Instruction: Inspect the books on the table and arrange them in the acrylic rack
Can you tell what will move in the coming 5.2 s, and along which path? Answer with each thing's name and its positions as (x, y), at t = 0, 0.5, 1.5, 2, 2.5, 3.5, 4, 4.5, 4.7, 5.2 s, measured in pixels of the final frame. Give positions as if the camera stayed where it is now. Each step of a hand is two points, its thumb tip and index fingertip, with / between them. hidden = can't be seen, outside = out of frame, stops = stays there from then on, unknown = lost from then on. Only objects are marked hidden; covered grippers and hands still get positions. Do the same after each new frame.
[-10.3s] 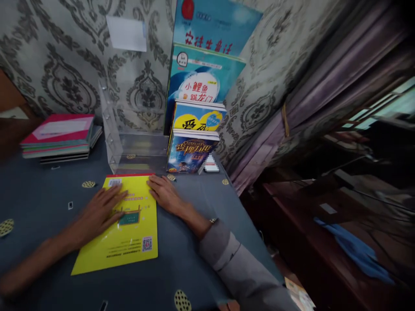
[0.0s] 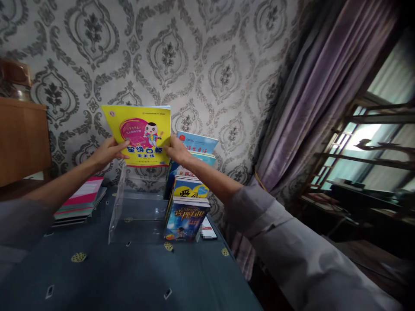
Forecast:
yellow workbook with cartoon cover: (139, 136) (147, 135) (150, 140) (150, 144) (150, 150) stops
pink book: (81, 193) (81, 193) (81, 193) (81, 193) (81, 193) (81, 193) (81, 193) (81, 193) (81, 193) (73, 201)
left hand: (135, 143)/(134, 141) (140, 141)/(137, 137) (142, 144)/(141, 138) (144, 147)/(143, 143) (141, 151)/(140, 148) (135, 156)/(132, 152) (118, 155)/(118, 152) (89, 214)/(87, 195) (81, 217)/(84, 196) (70, 217)/(79, 206)
right hand: (163, 147)/(160, 141) (167, 137)/(165, 130) (163, 167)/(157, 165) (165, 166)/(158, 166) (159, 179)/(154, 179) (132, 283)/(131, 283) (137, 294)/(127, 288) (136, 291)/(124, 295) stops

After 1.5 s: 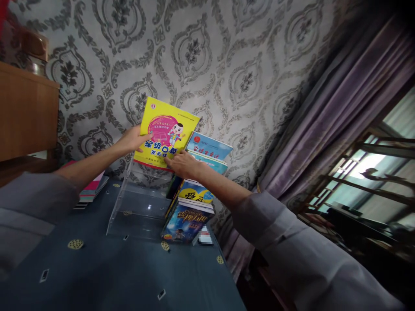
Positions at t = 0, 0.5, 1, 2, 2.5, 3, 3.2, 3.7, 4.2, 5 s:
yellow workbook with cartoon cover: (163, 136) (162, 140) (162, 146) stops
pink book: (88, 180) (88, 180) (88, 180) (88, 180) (88, 180) (88, 180) (88, 180) (79, 187) (83, 179) outside
left hand: (156, 138)/(154, 132) (156, 142)/(154, 137) (152, 145)/(151, 142) (147, 150)/(142, 146) (129, 147)/(128, 143) (90, 201)/(89, 181) (82, 202)/(86, 181) (72, 201)/(81, 191) (81, 186)/(83, 183) outside
right hand: (173, 166)/(166, 162) (175, 165)/(168, 163) (168, 177)/(163, 177) (128, 278)/(126, 278) (132, 290)/(123, 284) (131, 287)/(119, 289) (131, 288)/(118, 290) (132, 289)/(120, 290) (132, 288)/(118, 292) (130, 285)/(117, 286)

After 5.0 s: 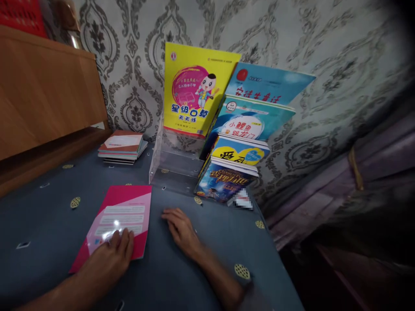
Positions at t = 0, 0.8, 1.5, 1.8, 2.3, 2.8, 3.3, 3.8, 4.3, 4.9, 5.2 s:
pink book: (119, 225) (182, 235) (187, 235) stops
left hand: (113, 250)/(133, 236) (201, 296)/(202, 260) (173, 205)/(175, 196) (172, 204)/(174, 197) (175, 206)/(174, 195) (173, 207)/(175, 199) (179, 208)/(186, 201) (197, 213)/(205, 209) (195, 217)/(208, 221) (204, 295)/(222, 310) (183, 237)/(199, 238)
right hand: (168, 220)/(158, 218) (199, 222)/(191, 211) (176, 213)/(173, 200) (172, 210)/(171, 198) (189, 217)/(192, 202) (197, 214)/(198, 202) (206, 210)/(201, 200) (211, 205)/(204, 196) (208, 205)/(202, 197) (205, 209)/(202, 198) (205, 210)/(200, 200)

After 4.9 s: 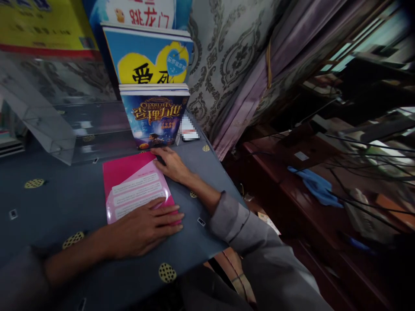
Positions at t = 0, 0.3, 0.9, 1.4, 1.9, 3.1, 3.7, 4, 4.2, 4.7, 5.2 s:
left hand: (167, 235)/(185, 233) (135, 201)/(153, 192) (98, 174)/(112, 162) (102, 174)/(113, 165) (110, 181)/(119, 169) (140, 167)/(149, 158) (156, 180)/(166, 171) (155, 185)/(166, 175) (156, 189)/(165, 182) (167, 234)/(173, 202) (167, 224)/(166, 218)
right hand: (155, 161)/(148, 152) (155, 162)/(147, 154) (109, 184)/(102, 178) (113, 237)/(104, 227) (117, 263)/(106, 246) (114, 255)/(106, 236) (113, 251)/(105, 236) (121, 242)/(115, 231) (148, 189)/(137, 183) (153, 180)/(145, 175) (162, 199)/(157, 198)

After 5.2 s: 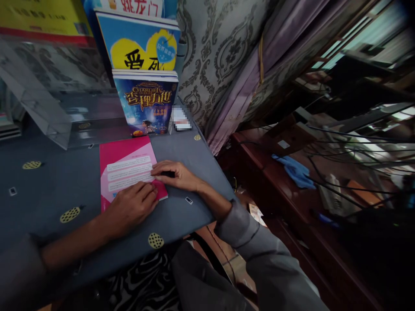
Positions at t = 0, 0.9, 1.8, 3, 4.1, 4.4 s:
pink book: (131, 175) (131, 173) (117, 169) (117, 169) (120, 172) (124, 174)
left hand: (157, 198)/(158, 195) (145, 183)/(147, 177) (142, 191)/(147, 173) (138, 178)/(144, 172) (108, 164)/(110, 151) (107, 167)/(110, 155)
right hand: (153, 178)/(149, 178) (156, 188)/(152, 188) (94, 242)/(87, 225) (153, 179)/(150, 179) (135, 173)/(136, 155) (127, 194)/(120, 176)

